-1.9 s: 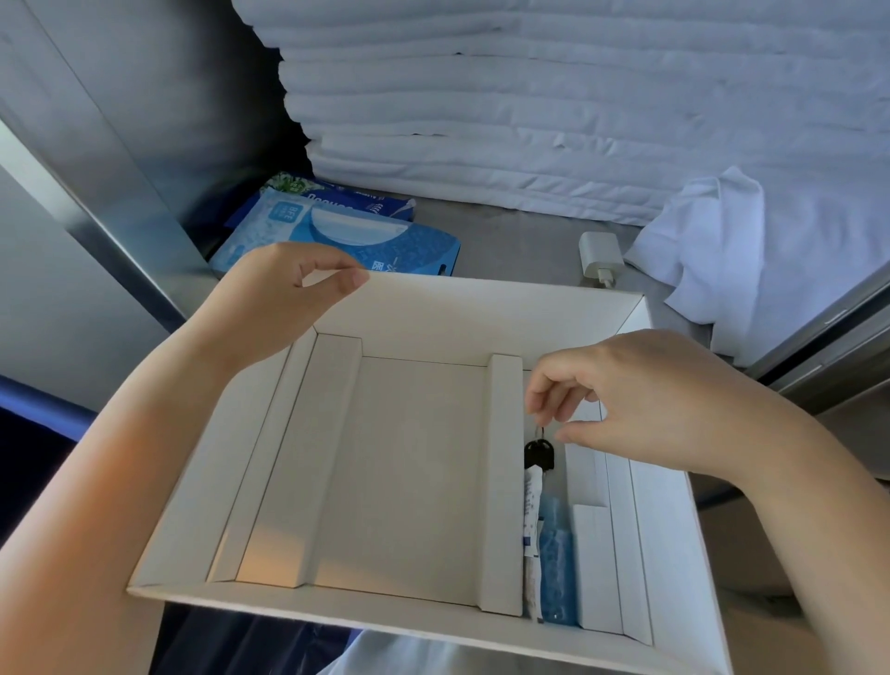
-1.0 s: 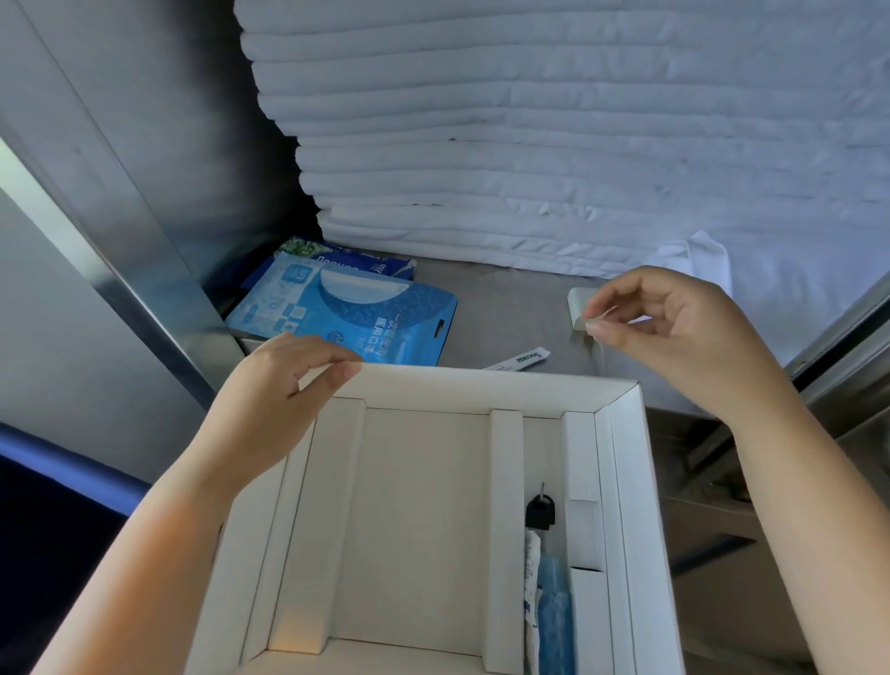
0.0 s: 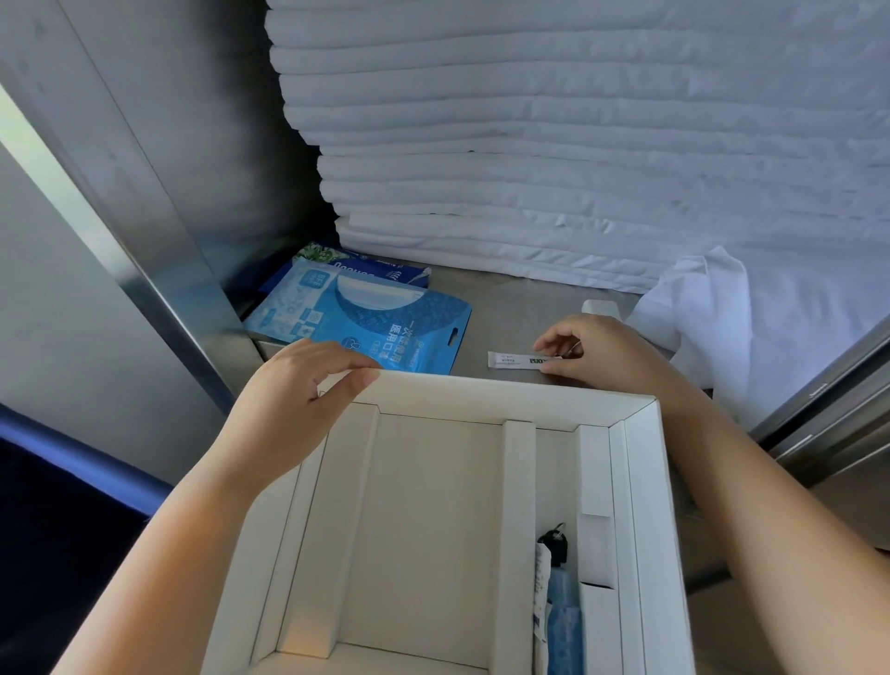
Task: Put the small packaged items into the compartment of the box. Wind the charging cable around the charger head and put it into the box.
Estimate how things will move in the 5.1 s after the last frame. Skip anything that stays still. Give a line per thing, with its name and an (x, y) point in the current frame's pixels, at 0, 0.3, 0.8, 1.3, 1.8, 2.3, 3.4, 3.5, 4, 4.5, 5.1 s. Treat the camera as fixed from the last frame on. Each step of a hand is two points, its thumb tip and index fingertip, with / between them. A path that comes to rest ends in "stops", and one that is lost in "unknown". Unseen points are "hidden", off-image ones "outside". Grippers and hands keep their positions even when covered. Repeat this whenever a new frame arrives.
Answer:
white cardboard box: (451, 536) (451, 538) (450, 528) (453, 513) (451, 516) (439, 519) (453, 514) (459, 515) (468, 518) (449, 457) (466, 409)
small white Socona sachet: (523, 362) (527, 359) (544, 324) (560, 333) (551, 387) (552, 478) (582, 609) (586, 611) (589, 608) (589, 608) hidden
left hand: (372, 364)/(384, 360) (374, 362)/(385, 358) (384, 345)/(392, 345) (395, 329)/(396, 333) (394, 324)/(394, 323) (395, 324)/(396, 326) (397, 322)/(397, 322) (397, 322)/(395, 320) (396, 324)/(392, 315) (402, 328)/(407, 328) (421, 328)/(428, 327)
right hand: (540, 369)/(533, 353) (544, 364)/(536, 354) (562, 328)/(559, 320) (582, 331)/(579, 321) (573, 377)/(563, 371) (570, 448)/(554, 460) (582, 534)/(555, 538) (584, 530)/(552, 535) (554, 516)/(544, 510) (571, 270)/(581, 251) (575, 331)/(617, 311)

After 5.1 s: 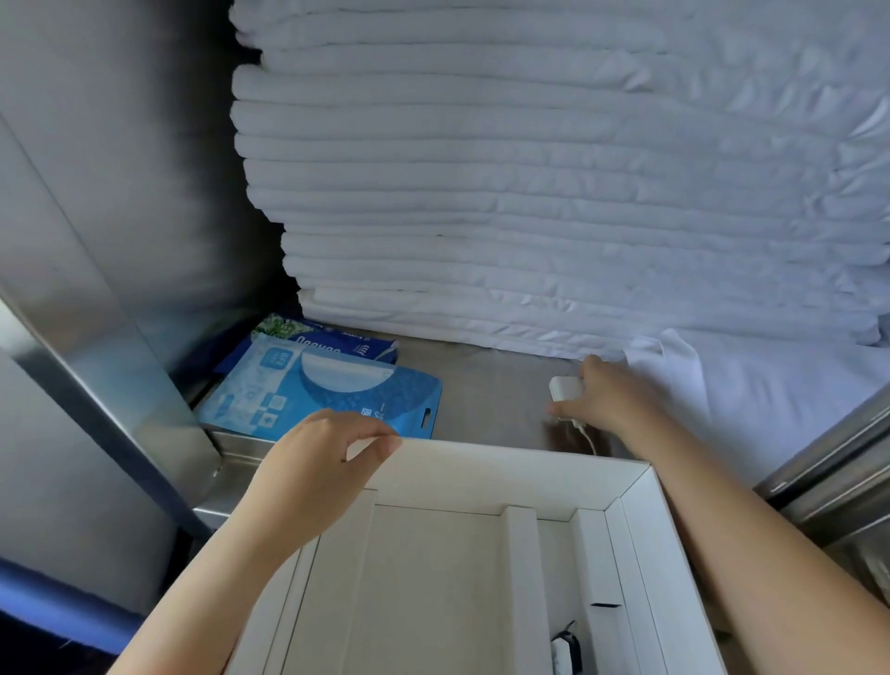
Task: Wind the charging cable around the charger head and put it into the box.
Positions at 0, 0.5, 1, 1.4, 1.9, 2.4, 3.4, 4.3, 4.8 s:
white cardboard box: (466, 571) (490, 544) (518, 497) (507, 418) stops
white charger with cable: (566, 391) (578, 318) (549, 232) (525, 259) (467, 259) (468, 252) (502, 264) (496, 257) (455, 252)
left hand: (398, 429)/(404, 422) (406, 428)/(416, 421) (443, 440)/(456, 436) (507, 263)/(478, 243) (461, 257)/(455, 249) (471, 253)/(458, 242) (504, 272)/(502, 254) (495, 258)/(504, 255) (454, 249)/(443, 253)
right hand: (545, 409)/(582, 386) (582, 339)/(575, 295) (541, 266)/(542, 201) (517, 297)/(516, 226) (547, 292)/(547, 263) (507, 326)/(512, 291) (545, 275)/(540, 265) (541, 288)/(529, 264) (511, 337)/(490, 316)

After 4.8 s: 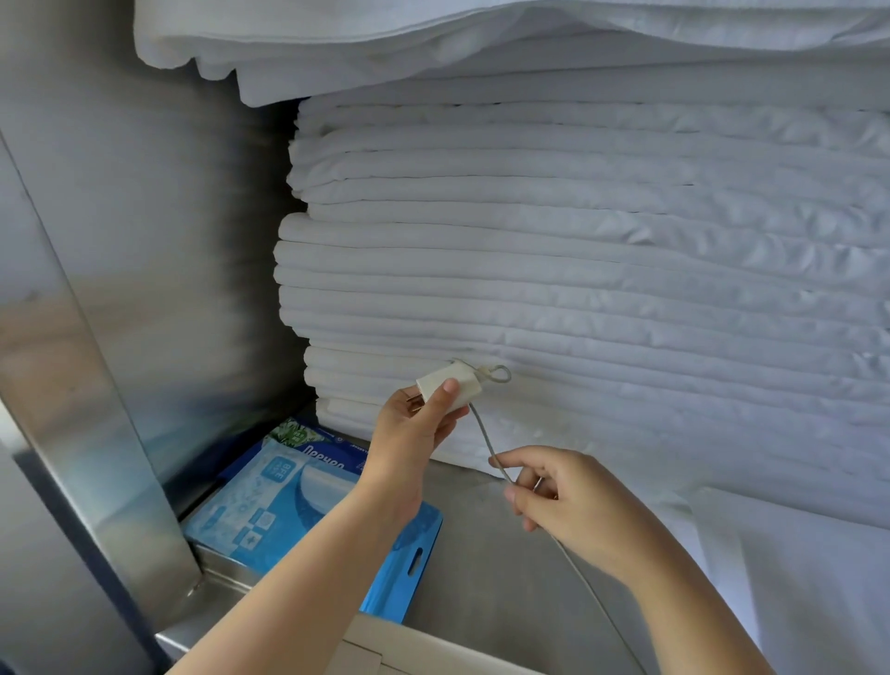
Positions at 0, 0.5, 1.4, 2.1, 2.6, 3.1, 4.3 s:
white charger with cable: (449, 387) (463, 393) (491, 414) (511, 444) (497, 413) (468, 396) (502, 424)
left hand: (452, 381)/(447, 381) (467, 386)/(461, 371) (497, 414)/(495, 383) (508, 444)/(527, 422) (499, 412)/(515, 403) (478, 393)/(467, 389) (496, 422)/(508, 388)
right hand: (505, 484)/(484, 457) (518, 440)/(508, 444) (560, 413)/(557, 406) (572, 404)/(570, 399) (545, 430)/(537, 435) (498, 488)/(480, 456) (526, 441)/(537, 433)

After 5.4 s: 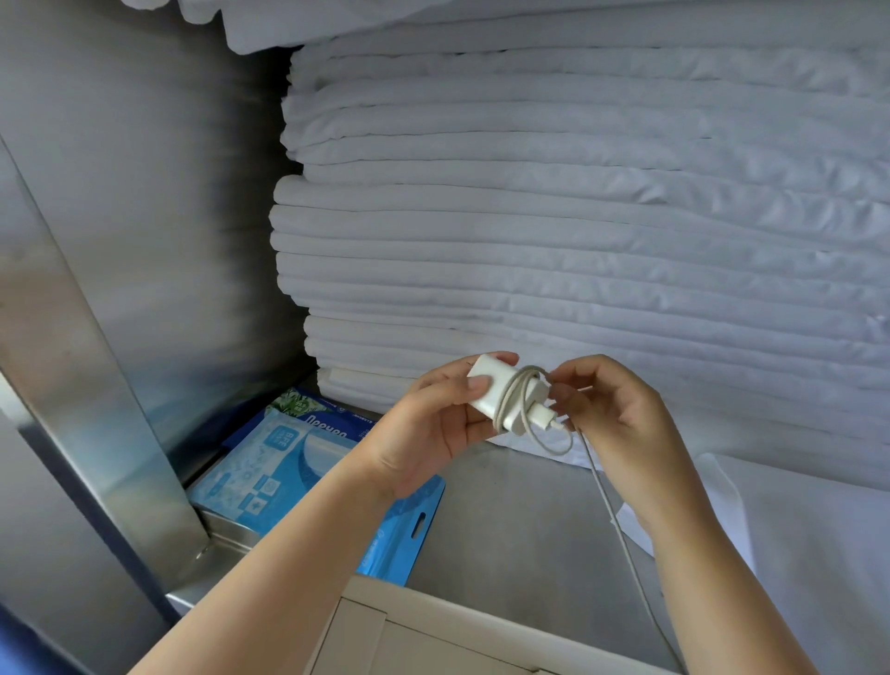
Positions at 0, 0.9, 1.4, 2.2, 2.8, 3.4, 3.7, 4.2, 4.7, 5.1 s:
white charger with cable: (509, 394) (465, 350) (467, 360) (527, 420) (510, 404) (480, 352) (475, 356) (476, 367) (508, 403) (500, 412)
left hand: (489, 386)/(521, 365) (461, 356)/(445, 343) (470, 362)/(445, 341) (517, 418)/(532, 378) (500, 411)/(521, 371) (466, 362)/(465, 353) (468, 363)/(456, 348) (481, 370)/(452, 352) (511, 406)/(498, 373) (505, 411)/(503, 375)
right hand: (553, 388)/(546, 384) (509, 442)/(489, 432) (525, 413)/(513, 414) (562, 375)/(553, 380) (556, 376)/(558, 374) (517, 429)/(509, 416) (515, 430)/(504, 417) (523, 423)/(508, 417) (539, 407)/(526, 396) (530, 412)/(520, 403)

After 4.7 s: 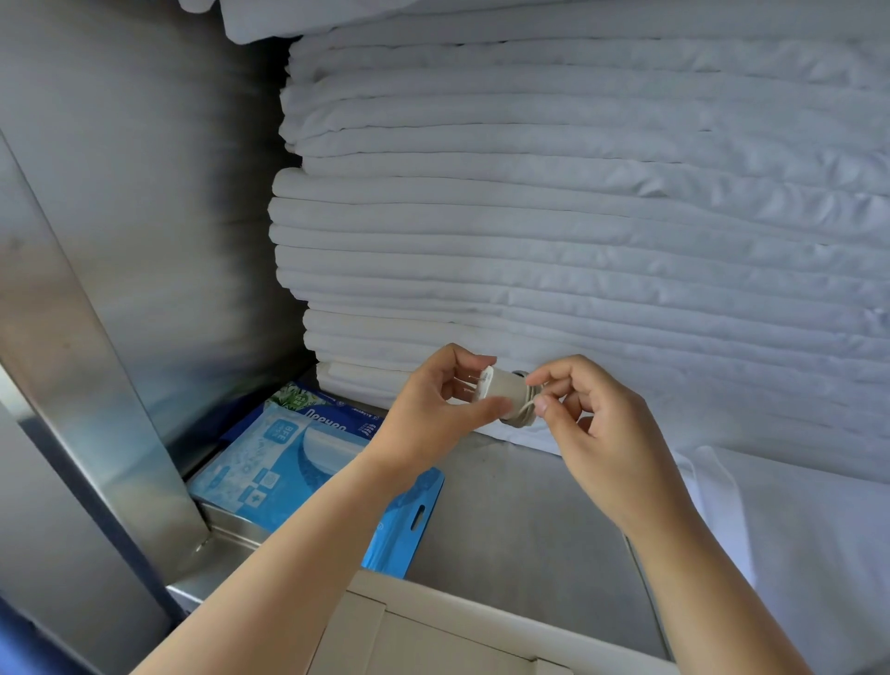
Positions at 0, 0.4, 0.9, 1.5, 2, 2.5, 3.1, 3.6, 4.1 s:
white charger with cable: (508, 395) (500, 404) (478, 414) (482, 428) (482, 431) (490, 435) (494, 439) (484, 391) (473, 369)
left hand: (510, 398)/(498, 366) (504, 404)/(502, 367) (481, 407)/(491, 375) (490, 430)/(494, 395) (480, 419)/(495, 392) (485, 418)/(498, 395) (478, 422)/(509, 406) (459, 385)/(485, 368) (452, 369)/(478, 348)
right hand: (538, 399)/(525, 388) (529, 404)/(519, 395) (504, 411)/(504, 408) (497, 418)/(501, 414) (506, 433)/(501, 436) (507, 424)/(493, 428) (519, 418)/(527, 414) (532, 409)/(528, 407) (527, 397)/(526, 398)

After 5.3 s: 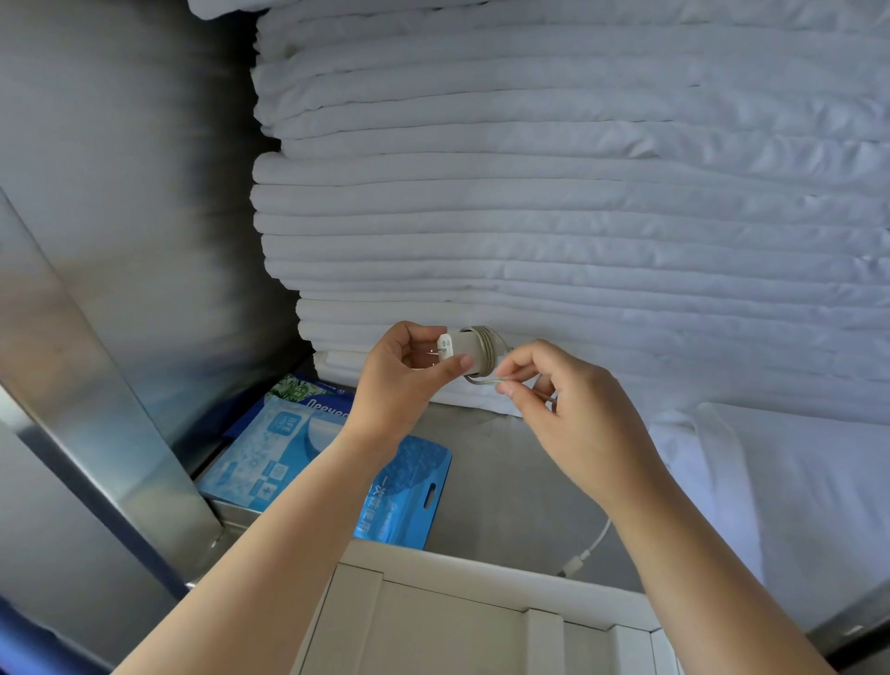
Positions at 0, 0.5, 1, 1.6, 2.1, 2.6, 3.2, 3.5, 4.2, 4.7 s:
white charger with cable: (470, 352) (490, 394) (485, 400) (491, 399) (499, 384) (493, 356) (466, 346) (481, 366) (511, 410) (506, 395)
left hand: (471, 357)/(448, 334) (486, 381)/(493, 353) (483, 382)/(497, 363) (478, 381)/(503, 363) (476, 376)/(498, 351) (474, 365)/(477, 332) (457, 345)/(442, 329) (472, 363)/(464, 337) (493, 396)/(511, 371) (482, 385)/(507, 355)
right hand: (504, 382)/(498, 375) (511, 380)/(529, 377) (514, 381)/(525, 382) (522, 368)/(527, 373) (537, 361)/(534, 368) (528, 379)/(521, 388) (499, 403)/(497, 410) (512, 386)/(517, 391) (530, 364)/(537, 363) (542, 356)/(538, 351)

